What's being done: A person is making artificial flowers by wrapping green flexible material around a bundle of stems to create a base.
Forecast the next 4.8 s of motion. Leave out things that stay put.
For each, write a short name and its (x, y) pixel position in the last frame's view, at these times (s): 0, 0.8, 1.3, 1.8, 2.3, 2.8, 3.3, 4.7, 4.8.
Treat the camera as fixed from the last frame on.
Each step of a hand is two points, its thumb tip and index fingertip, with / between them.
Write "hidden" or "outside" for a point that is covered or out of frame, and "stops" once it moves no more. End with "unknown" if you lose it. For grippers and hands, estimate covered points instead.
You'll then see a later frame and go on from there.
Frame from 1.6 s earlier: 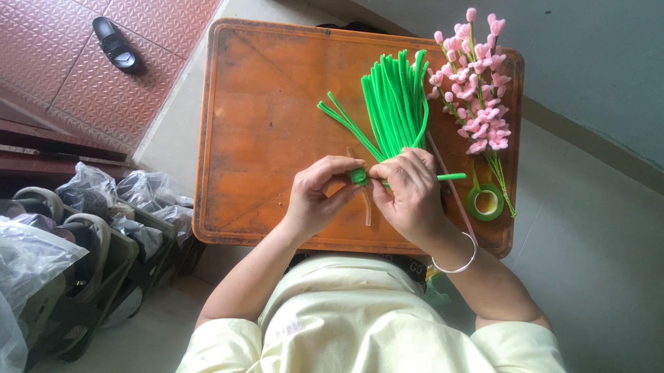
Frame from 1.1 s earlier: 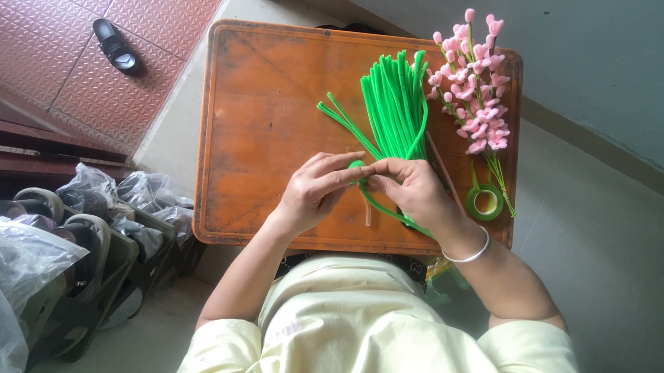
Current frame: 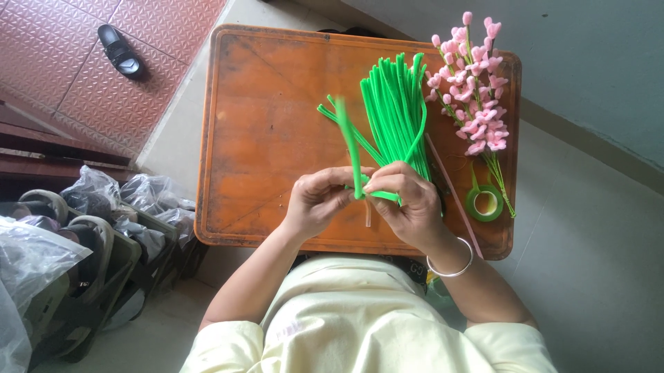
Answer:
left hand: (361, 192)/(364, 183) (352, 182)/(355, 180) (353, 183)/(353, 178) (356, 199)/(359, 184) (349, 180)/(349, 180) (356, 186)/(357, 181) (361, 190)/(358, 179) (364, 195)/(362, 187) (362, 195)/(361, 187)
right hand: (363, 192)/(363, 189) (363, 191)/(361, 188) (357, 212)/(344, 203) (363, 179)/(362, 175) (365, 181)/(364, 170) (372, 170)/(375, 167) (375, 180)/(368, 178) (377, 195)/(374, 186) (376, 197)/(375, 188)

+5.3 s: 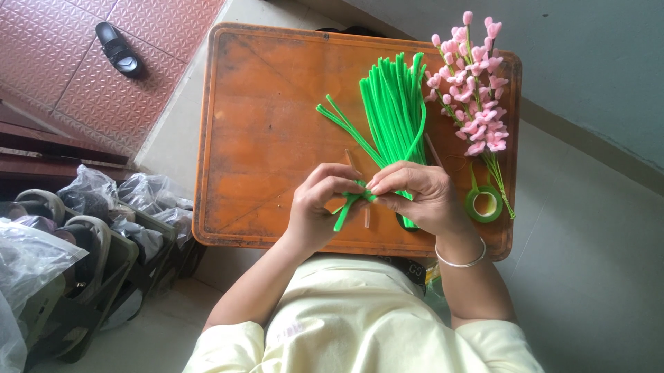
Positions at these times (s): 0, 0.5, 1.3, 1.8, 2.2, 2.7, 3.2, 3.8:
right hand: (373, 200)/(374, 192) (374, 196)/(370, 190) (374, 190)/(373, 194) (373, 191)/(374, 192) (373, 182)/(368, 179) (366, 190)/(362, 187) (366, 194)/(364, 189) (373, 196)/(367, 196)

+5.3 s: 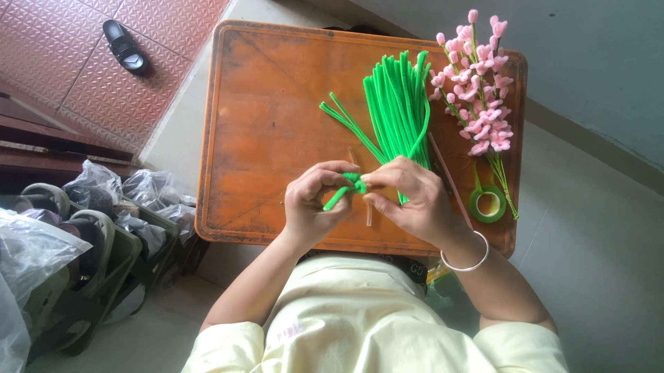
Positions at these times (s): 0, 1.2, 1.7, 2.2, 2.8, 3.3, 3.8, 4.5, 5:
left hand: (352, 186)/(350, 184) (355, 189)/(361, 193) (361, 195)/(356, 197) (361, 190)/(350, 174) (361, 189)/(356, 192) (365, 189)/(356, 191) (354, 194)/(355, 187) (354, 188)/(343, 169) (362, 188)/(350, 176)
right hand: (366, 193)/(364, 179) (370, 192)/(368, 196) (366, 188)/(366, 181) (362, 184)/(362, 172) (363, 184)/(366, 181) (363, 182)/(364, 178) (368, 187)/(363, 183) (391, 184)/(392, 178) (366, 178)/(375, 171)

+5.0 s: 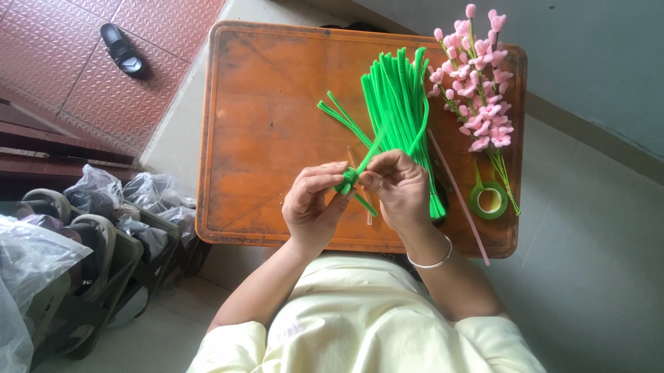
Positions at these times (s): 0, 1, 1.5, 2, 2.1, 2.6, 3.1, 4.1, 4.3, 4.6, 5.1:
knotted green pipe cleaner: (348, 180) (348, 195) (357, 198) (356, 192) (355, 191) (357, 191) (357, 190) (350, 175) (350, 174) (341, 175) (341, 173)
left hand: (356, 187)/(344, 175) (328, 173)/(349, 180) (358, 204)/(361, 185) (361, 199)/(359, 178) (359, 195)/(358, 176) (357, 196)/(352, 186) (357, 193)/(355, 185) (350, 182)/(350, 180) (349, 183)/(353, 185) (341, 183)/(342, 185) (340, 180)/(335, 179)
right hand: (361, 176)/(370, 169) (356, 195)/(359, 192) (368, 194)/(369, 188) (366, 187)/(360, 189) (365, 185)/(359, 187) (370, 187)/(362, 194) (369, 192)/(364, 193) (362, 179)/(358, 181) (358, 182)/(360, 185) (353, 180)/(354, 180) (356, 171)/(358, 174)

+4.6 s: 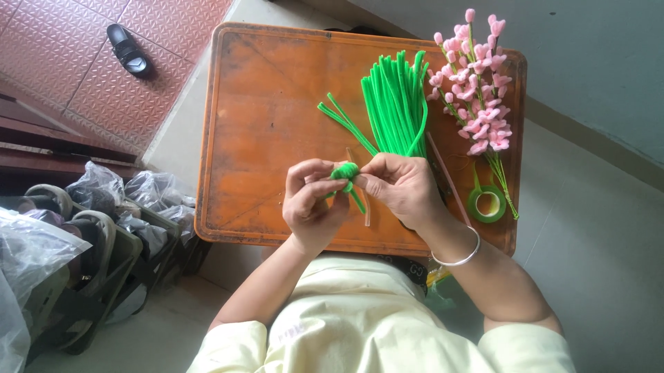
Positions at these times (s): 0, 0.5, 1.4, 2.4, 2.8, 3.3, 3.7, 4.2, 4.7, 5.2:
knotted green pipe cleaner: (345, 174) (345, 172) (351, 172) (358, 180) (358, 182) (359, 183) (359, 181) (358, 184) (361, 190) (362, 188)
left hand: (345, 182)/(347, 184) (344, 179)/(340, 178) (352, 179)/(341, 174) (360, 189)/(357, 179) (357, 188)/(356, 183) (356, 191)/(357, 191) (360, 190)/(361, 188) (357, 187)/(352, 183) (365, 202)/(356, 190) (373, 208)/(363, 190)
right hand: (357, 179)/(358, 179) (360, 170)/(363, 173) (361, 191)/(362, 182) (368, 188)/(360, 186) (371, 195)/(367, 187) (390, 171)/(404, 150) (365, 182)/(381, 166) (369, 187)/(373, 184) (375, 195)/(371, 192) (377, 188)/(371, 190)

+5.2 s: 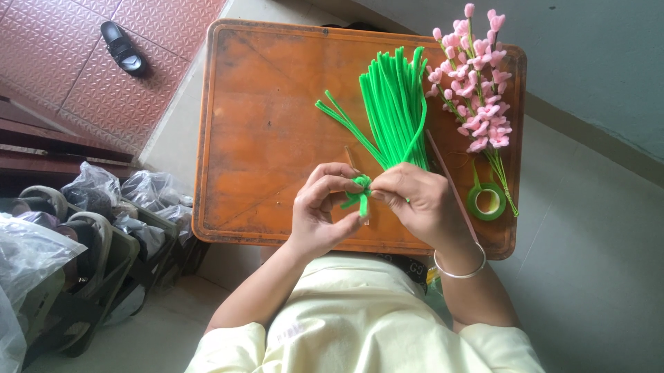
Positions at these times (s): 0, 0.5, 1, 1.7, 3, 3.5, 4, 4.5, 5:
left hand: (371, 208)/(361, 190) (358, 193)/(360, 187) (362, 193)/(358, 184) (358, 195)/(364, 183) (361, 195)/(360, 177) (354, 190)/(360, 178) (354, 190)/(349, 155) (357, 195)/(368, 179) (362, 202)/(363, 173)
right hand: (374, 188)/(368, 190) (374, 191)/(375, 190) (379, 190)/(374, 190) (372, 191)/(373, 193) (374, 193)/(368, 192) (364, 183)/(364, 186) (368, 193)/(365, 190) (373, 193)/(367, 192) (366, 202)/(356, 185)

